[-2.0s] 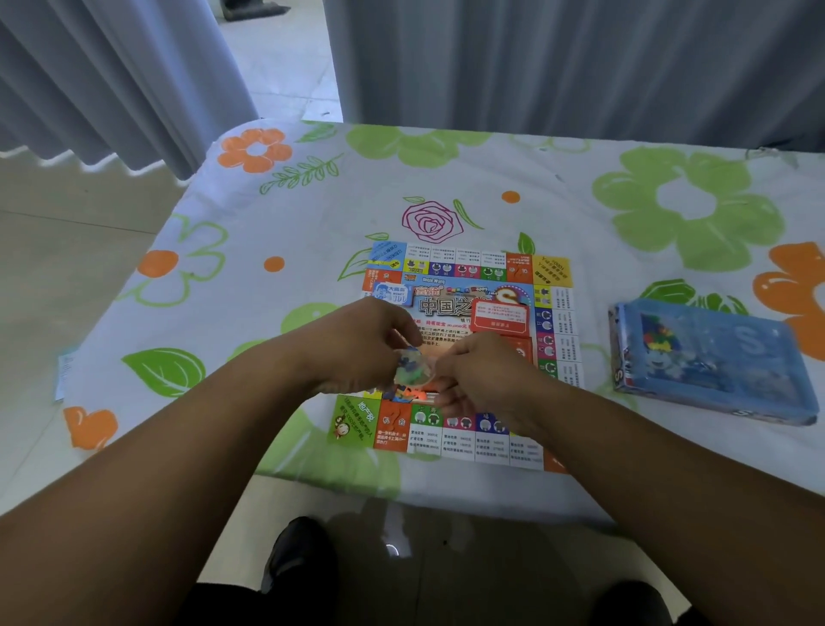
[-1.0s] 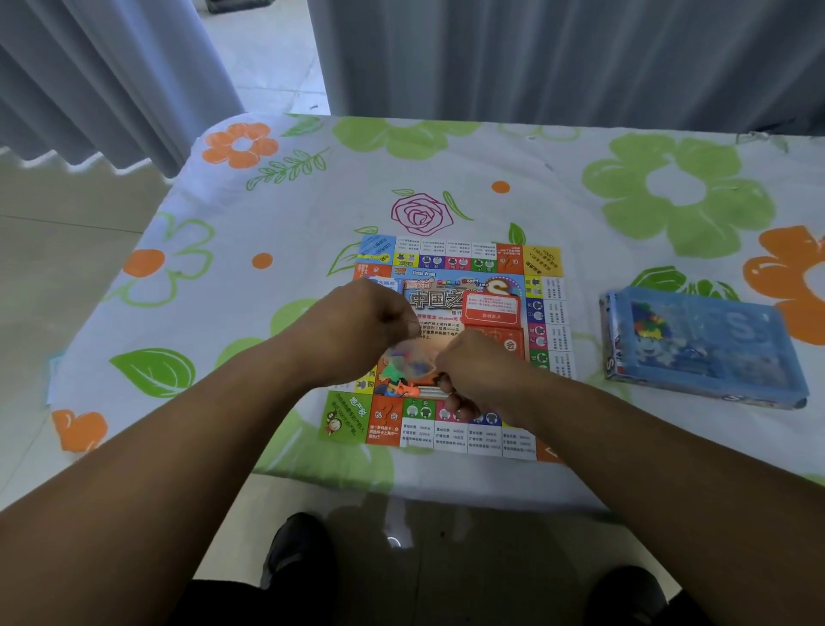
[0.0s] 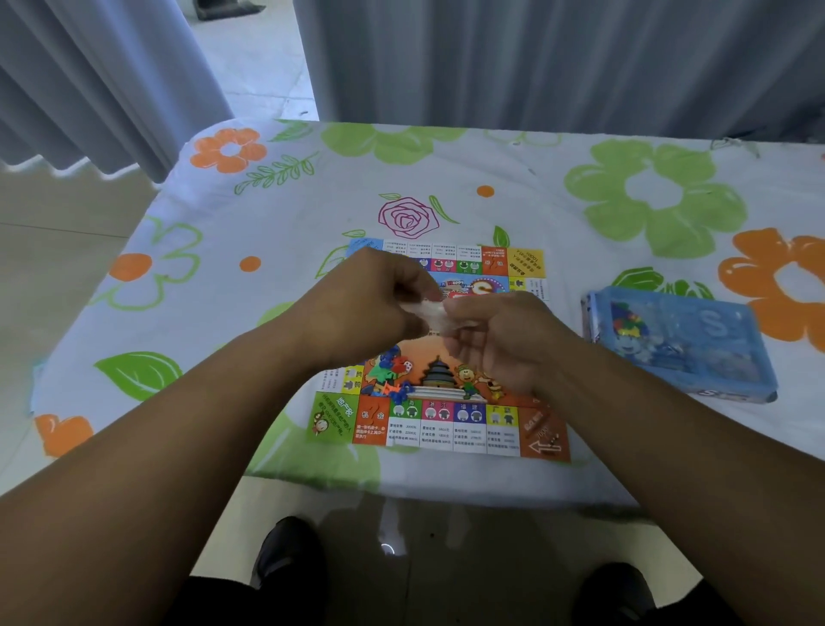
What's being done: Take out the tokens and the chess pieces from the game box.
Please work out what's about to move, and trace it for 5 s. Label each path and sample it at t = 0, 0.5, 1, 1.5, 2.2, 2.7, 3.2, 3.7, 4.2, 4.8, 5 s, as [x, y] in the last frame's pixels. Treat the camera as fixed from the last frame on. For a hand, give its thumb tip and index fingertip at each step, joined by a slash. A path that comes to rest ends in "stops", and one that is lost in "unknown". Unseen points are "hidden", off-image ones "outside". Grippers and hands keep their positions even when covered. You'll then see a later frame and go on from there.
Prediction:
larger clear plastic bag: [431, 315] [515, 327] [562, 335] [673, 333] [720, 342] [710, 336] [649, 340] hidden hidden [653, 337] [653, 337]
small clear plastic bag: [630, 325] hidden hidden hidden hidden hidden hidden hidden [510, 317] [439, 320] [431, 324]
left hand: [422, 325]/[439, 295] [407, 403]/[404, 349] [441, 384]/[447, 354] [565, 335]/[561, 292] [647, 332]/[645, 308] [641, 287]/[637, 293] [608, 281]/[594, 288] [602, 309]/[602, 316] [537, 359]/[512, 295] [450, 349]/[433, 328] [441, 348]/[426, 328]
right hand: [439, 307]/[439, 313] [549, 301]/[550, 301] [592, 300]/[588, 298] [695, 314]/[702, 314] [754, 320]/[757, 316] [761, 309]/[770, 302] [688, 328]/[689, 322] [600, 276]/[604, 307] [518, 307]/[513, 311] [446, 320]/[442, 313] [438, 334]/[434, 313]

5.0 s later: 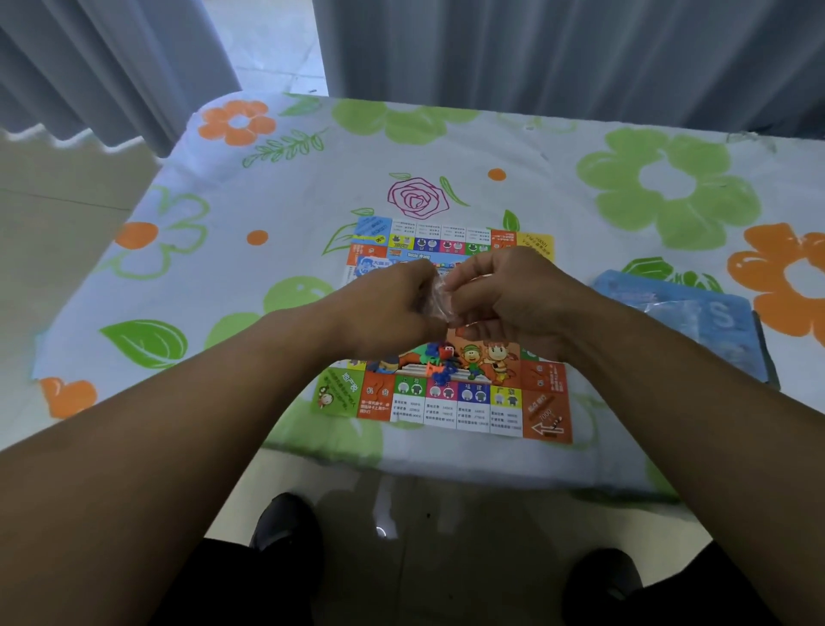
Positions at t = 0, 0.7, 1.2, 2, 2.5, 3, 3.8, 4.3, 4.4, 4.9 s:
small clear plastic bag: [441, 301] [427, 316] [375, 347] [380, 346] [385, 337] [382, 333] [413, 303] [525, 302] [562, 306] [663, 320]
left hand: [450, 326]/[436, 304] [434, 337]/[418, 322] [352, 366]/[359, 347] [372, 357]/[361, 335] [372, 345]/[355, 329] [362, 359]/[356, 317] [419, 320]/[407, 297] [502, 322]/[508, 299] [536, 312]/[538, 300] [637, 304]/[610, 279]
right hand: [446, 311]/[443, 291] [433, 324]/[435, 309] [384, 365]/[383, 347] [400, 348]/[399, 340] [420, 327]/[406, 322] [409, 334]/[401, 330] [426, 295]/[434, 295] [537, 290]/[542, 291] [571, 295]/[572, 291] [694, 307]/[719, 307]

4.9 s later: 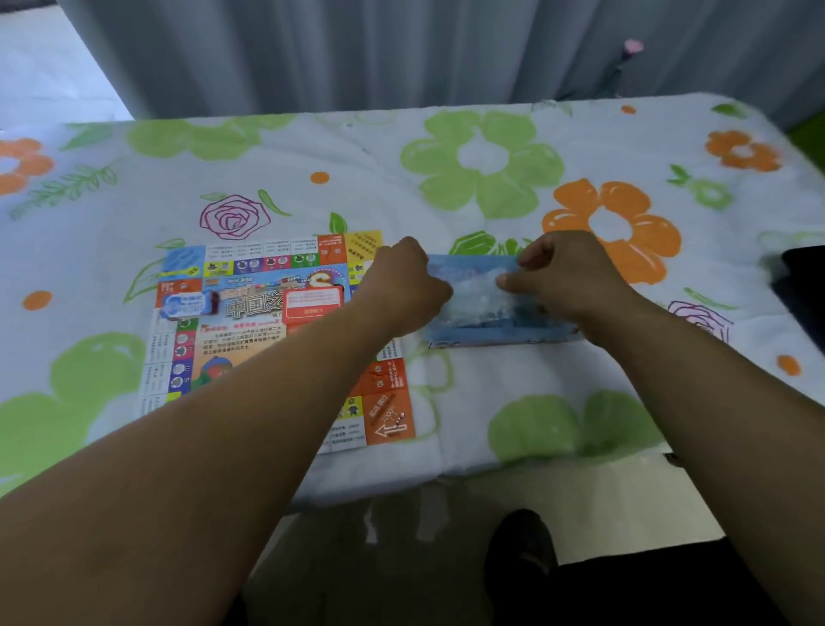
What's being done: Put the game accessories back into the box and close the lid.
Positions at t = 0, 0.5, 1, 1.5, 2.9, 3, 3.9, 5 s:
small clear plastic bag: [474, 294] [482, 297] [501, 276] [554, 283] [617, 258] [613, 258] [580, 199] [555, 253]
translucent blue plastic tray: [496, 299] [497, 299] [511, 280] [557, 285] [629, 267] [625, 265] [592, 211] [547, 256]
illustrated cardboard game box: [496, 336] [496, 336] [496, 336] [496, 336] [500, 309] [495, 310] [424, 295] [381, 292]
left hand: [445, 285]/[423, 265] [446, 296]/[418, 274] [512, 282]/[468, 273] [556, 305]/[545, 280] [545, 352]/[534, 257] [542, 354]/[530, 259] [486, 326]/[486, 211] [442, 343]/[457, 196]
right hand: [495, 277]/[517, 271] [555, 299]/[563, 300] [552, 256]/[566, 264] [563, 270]/[589, 271] [644, 252]/[673, 253] [641, 253]/[667, 253] [612, 193]/[642, 192] [555, 251]/[573, 229]

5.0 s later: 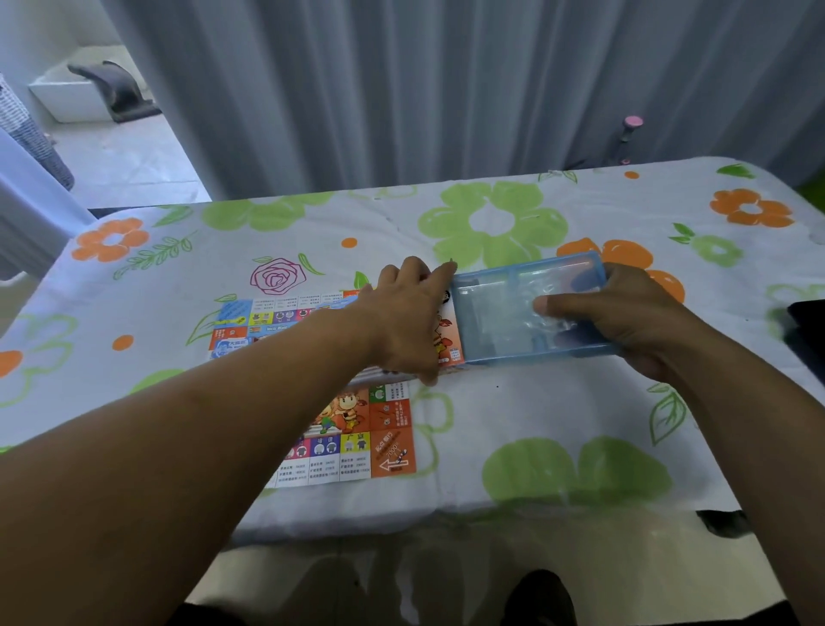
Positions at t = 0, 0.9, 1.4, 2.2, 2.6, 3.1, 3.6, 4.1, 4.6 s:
small clear plastic bag: [536, 306] [498, 318] [516, 324] [488, 341] hidden hidden hidden hidden hidden
translucent blue plastic tray: [532, 308] [507, 325] [523, 322] [521, 330] [503, 324] hidden hidden hidden hidden
illustrated cardboard game box: [387, 338] [406, 340] [409, 341] [405, 349] [419, 344] [430, 340] [431, 344] stops
left hand: [435, 383]/[450, 259] [448, 389]/[476, 270] [456, 391]/[477, 268] [450, 395]/[469, 274] [466, 390]/[479, 266] [479, 379]/[481, 248] [484, 378]/[481, 253] [481, 387]/[488, 266] [485, 384]/[487, 286]
right hand: [532, 305]/[555, 285] [493, 343]/[483, 336] [531, 289]/[534, 268] [498, 312]/[560, 283] [492, 321]/[516, 280] [504, 324]/[499, 286] [507, 332]/[508, 302] [503, 324]/[505, 320] [504, 322]/[507, 320]

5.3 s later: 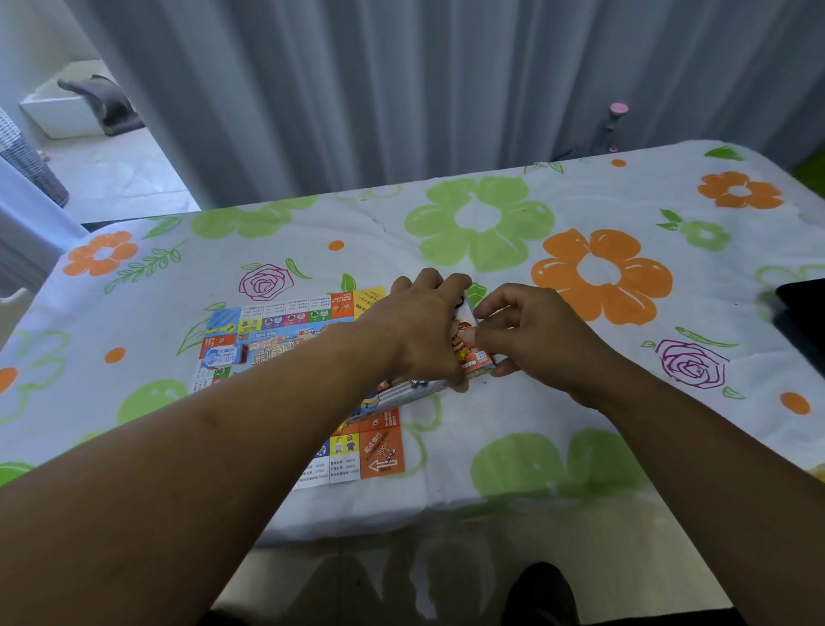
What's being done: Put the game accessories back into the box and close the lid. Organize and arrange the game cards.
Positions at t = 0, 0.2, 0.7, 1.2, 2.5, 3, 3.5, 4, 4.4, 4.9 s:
illustrated cardboard game box: [416, 358] [443, 332] [511, 328] stops
stack of red game cards: hidden hidden [323, 353] [323, 353] [323, 353] [323, 353] [324, 351] [321, 350] [320, 354] [306, 355]
left hand: [467, 387]/[468, 274] [490, 369]/[468, 250] [474, 369]/[447, 323] [481, 370]/[460, 339] [265, 370]/[251, 339] [291, 359]/[299, 338] [293, 358]/[300, 341] [295, 359]/[302, 341] [286, 368]/[299, 345] [286, 372]/[283, 347]
right hand: [465, 333]/[477, 322] [489, 324]/[502, 312] [561, 326]/[569, 321] [560, 334]/[575, 323] [319, 333]/[316, 337] [334, 333]/[342, 333] [331, 333]/[336, 329] [334, 337]/[331, 329] [329, 341]/[326, 332] [313, 358]/[307, 340]

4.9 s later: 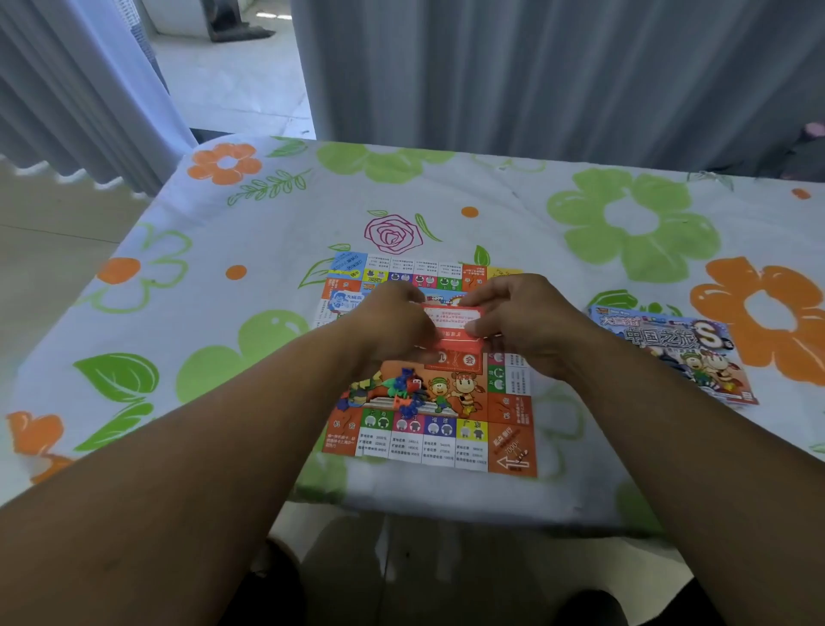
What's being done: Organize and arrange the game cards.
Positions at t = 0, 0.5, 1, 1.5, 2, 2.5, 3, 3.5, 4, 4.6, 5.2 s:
stack of red game cards: [451, 325] [433, 319] [461, 333] [469, 317] [455, 325] [459, 339] [459, 351] [456, 334] [459, 343] [415, 319] [420, 314]
single red game card: hidden [432, 314] [466, 298] [468, 302] [461, 303] [465, 300] [472, 314] [480, 292] [477, 301] [461, 341] [455, 353]
left hand: [436, 339]/[431, 311] [422, 322]/[428, 311] [449, 324]/[465, 308] [450, 313]/[467, 298] [441, 328]/[457, 308] [446, 316]/[455, 307] [442, 343]/[454, 322] [451, 312]/[452, 310] [458, 311]/[460, 320] [404, 301]/[406, 307] [411, 293]/[405, 305]
right hand: [465, 331]/[462, 310] [452, 319]/[453, 297] [498, 294]/[505, 305] [504, 302]/[489, 294] [483, 299]/[482, 293] [490, 301]/[491, 284] [497, 313]/[495, 301] [505, 292]/[503, 281] [502, 304]/[502, 294] [484, 339]/[475, 328] [470, 305]/[465, 314]

